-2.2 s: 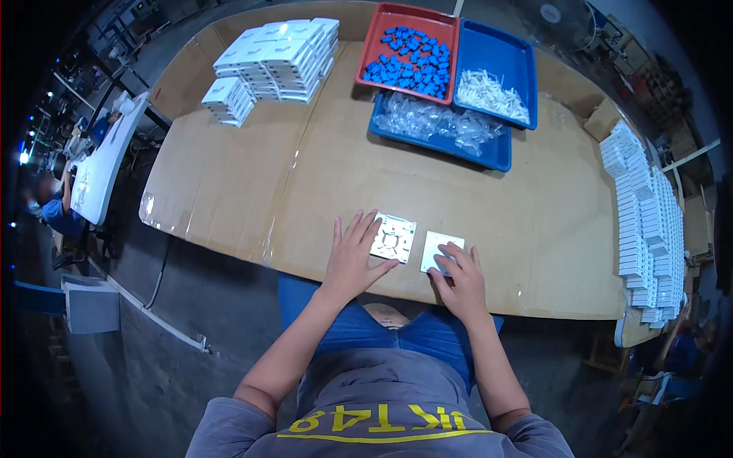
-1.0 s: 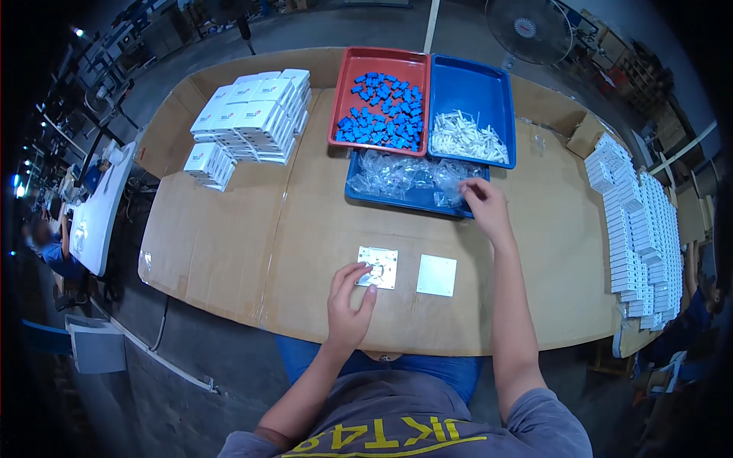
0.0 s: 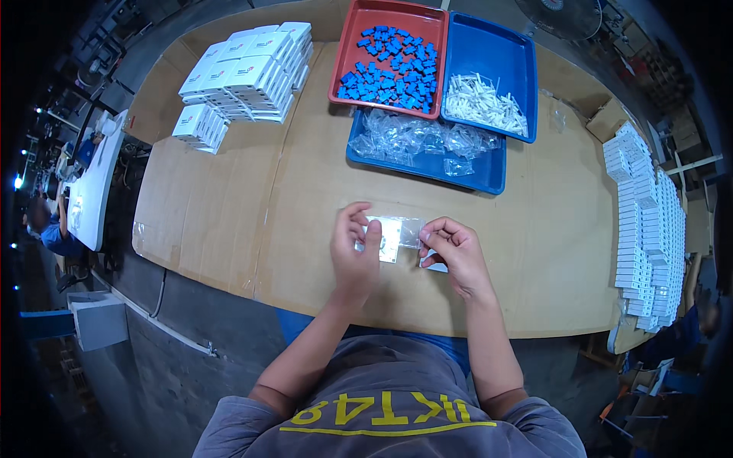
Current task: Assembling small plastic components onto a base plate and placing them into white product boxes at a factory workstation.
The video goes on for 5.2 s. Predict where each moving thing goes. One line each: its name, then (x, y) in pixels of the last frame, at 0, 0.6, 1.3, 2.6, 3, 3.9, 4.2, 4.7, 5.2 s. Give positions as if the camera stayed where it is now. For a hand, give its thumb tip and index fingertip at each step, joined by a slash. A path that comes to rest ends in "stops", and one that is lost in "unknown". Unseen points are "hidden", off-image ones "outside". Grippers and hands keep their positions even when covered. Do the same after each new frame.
small clear plastic bag: (396, 231) (420, 233) (409, 234) (405, 240) (417, 243) (422, 251) (403, 258) (406, 278) (397, 272)
left hand: (381, 220)/(384, 224) (411, 244)/(410, 236) (405, 226)/(410, 231) (418, 252)/(417, 226) (418, 239)/(433, 243) (417, 245)/(431, 249) (400, 239)/(421, 251) (402, 259)/(423, 269) (391, 255)/(416, 262)
right hand: (422, 238)/(419, 236) (426, 234)/(422, 236) (419, 242)/(419, 234) (430, 231)/(426, 226) (433, 227)/(415, 229) (434, 235)/(415, 254) (507, 140)/(501, 141) (505, 98)/(500, 94) (500, 104)/(498, 99)

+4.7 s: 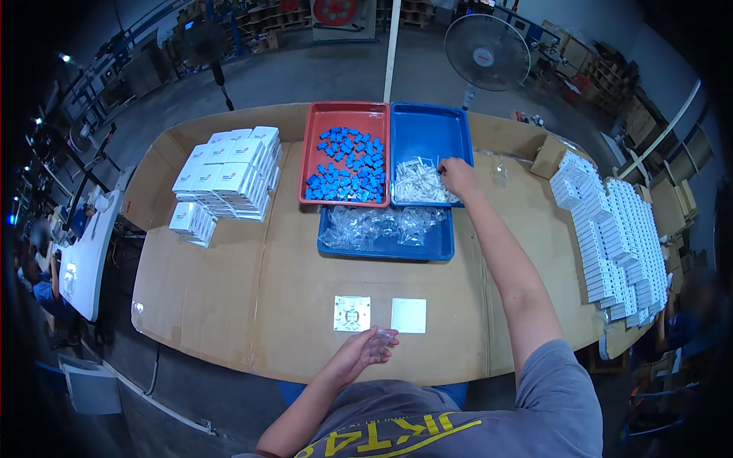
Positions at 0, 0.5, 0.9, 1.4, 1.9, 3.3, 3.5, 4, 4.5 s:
small clear plastic bag: (380, 342) (372, 339) (370, 340) (384, 319) (393, 336) (388, 343) (383, 345) (384, 345) (386, 337)
small white plastic pin: hidden hidden (449, 150) (403, 289) (399, 327) hidden hidden hidden hidden
small white plastic pin: hidden hidden hidden hidden hidden hidden hidden (422, 158) (432, 201)
left hand: (373, 327)/(394, 334) (364, 325)/(387, 329) (362, 324)/(386, 325) (373, 303)/(394, 305) (390, 316)/(409, 325) (382, 328)/(403, 332) (376, 329)/(398, 333) (376, 326)/(399, 332) (373, 318)/(399, 324)
right hand: (446, 170)/(441, 168) (443, 177)/(441, 173) (452, 147)/(451, 145) (404, 286)/(406, 280) (402, 326)/(398, 328) (427, 165)/(426, 159) (424, 159)/(425, 154) (422, 161)/(428, 161) (438, 205)/(433, 199)

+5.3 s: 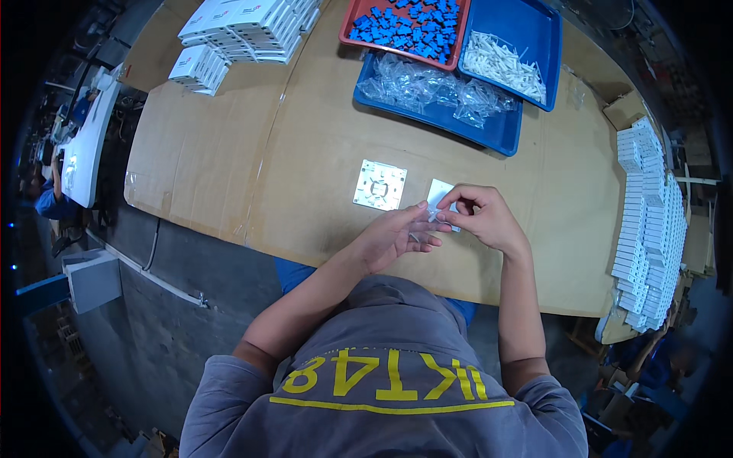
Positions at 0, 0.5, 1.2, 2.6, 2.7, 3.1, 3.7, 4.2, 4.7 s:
small clear plastic bag: (421, 227) (417, 226) (417, 222) (409, 241) (411, 243) (411, 240) (409, 237) (411, 228) (408, 222)
small white plastic pin: hidden hidden hidden hidden hidden hidden (519, 48) (517, 53) (545, 50)
left hand: (421, 201)/(440, 217) (417, 202)/(437, 216) (417, 197)/(437, 207) (412, 224)/(432, 234) (415, 224)/(434, 233) (416, 221)/(435, 231) (414, 218)/(431, 232) (410, 206)/(431, 217) (398, 200)/(425, 211)
right hand: (445, 214)/(444, 206) (432, 211)/(421, 221) (429, 192)/(416, 209) (511, 53)/(518, 54) (511, 53)/(517, 55) (512, 56)/(517, 55) (518, 43)/(521, 42) (524, 46)/(522, 51) (556, 52)/(550, 47)

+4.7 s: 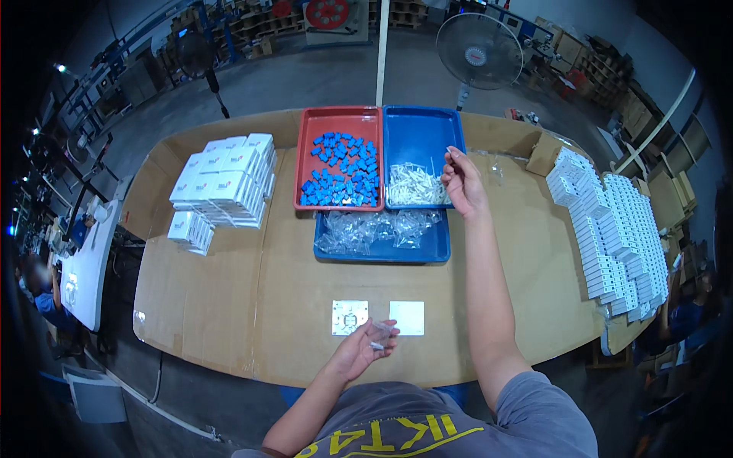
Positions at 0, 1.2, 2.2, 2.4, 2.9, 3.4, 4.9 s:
small white plastic pin: (448, 157) (377, 318) hidden hidden hidden hidden hidden
right hand: (456, 154)/(451, 152) (386, 314)/(384, 310) (375, 314)/(373, 322) (375, 320)/(373, 326) (425, 189)/(425, 186) (421, 176)/(424, 174) (390, 319)/(384, 315)

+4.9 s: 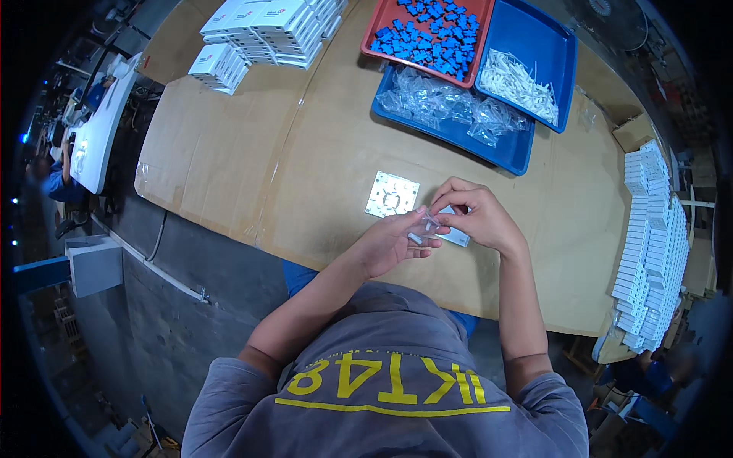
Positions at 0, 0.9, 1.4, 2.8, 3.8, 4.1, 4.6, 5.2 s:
small clear plastic bag: (421, 229) (426, 225) (420, 229) (422, 235) (428, 215) (428, 224) (426, 220) (423, 207)
small white plastic pin: hidden hidden hidden hidden (453, 195) (435, 216) hidden hidden
left hand: (420, 208)/(439, 218) (424, 212)/(442, 213) (419, 207)/(439, 219) (420, 217)/(440, 225) (419, 194)/(443, 205) (426, 203)/(444, 211) (422, 200)/(440, 213) (418, 202)/(420, 196)
right hand: (439, 221)/(435, 214) (433, 211)/(427, 221) (428, 212)/(420, 223) (519, 97)/(519, 96) (468, 197)/(466, 195) (443, 213)/(440, 208) (441, 216)/(434, 213) (439, 203)/(442, 184)

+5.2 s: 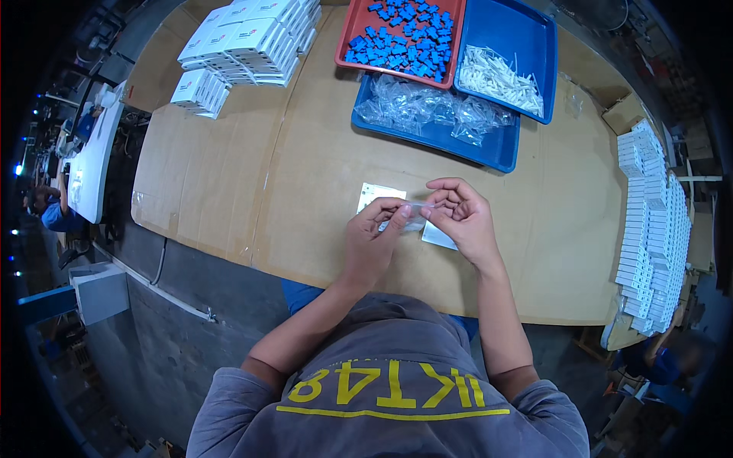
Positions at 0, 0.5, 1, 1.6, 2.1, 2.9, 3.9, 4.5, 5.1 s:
left hand: (404, 212)/(407, 205) (397, 206)/(400, 200) (394, 207)/(399, 200) (395, 207)/(400, 201) (396, 207)/(399, 204) (403, 210)/(404, 203) (404, 205)/(412, 202) (389, 194)/(409, 200) (404, 209)/(406, 202)
right hand: (426, 211)/(427, 191) (425, 208)/(422, 203) (424, 205)/(421, 201) (424, 205)/(423, 201) (419, 205)/(418, 201) (416, 208)/(416, 201) (427, 208)/(426, 205) (419, 208)/(413, 200) (416, 223)/(414, 197)

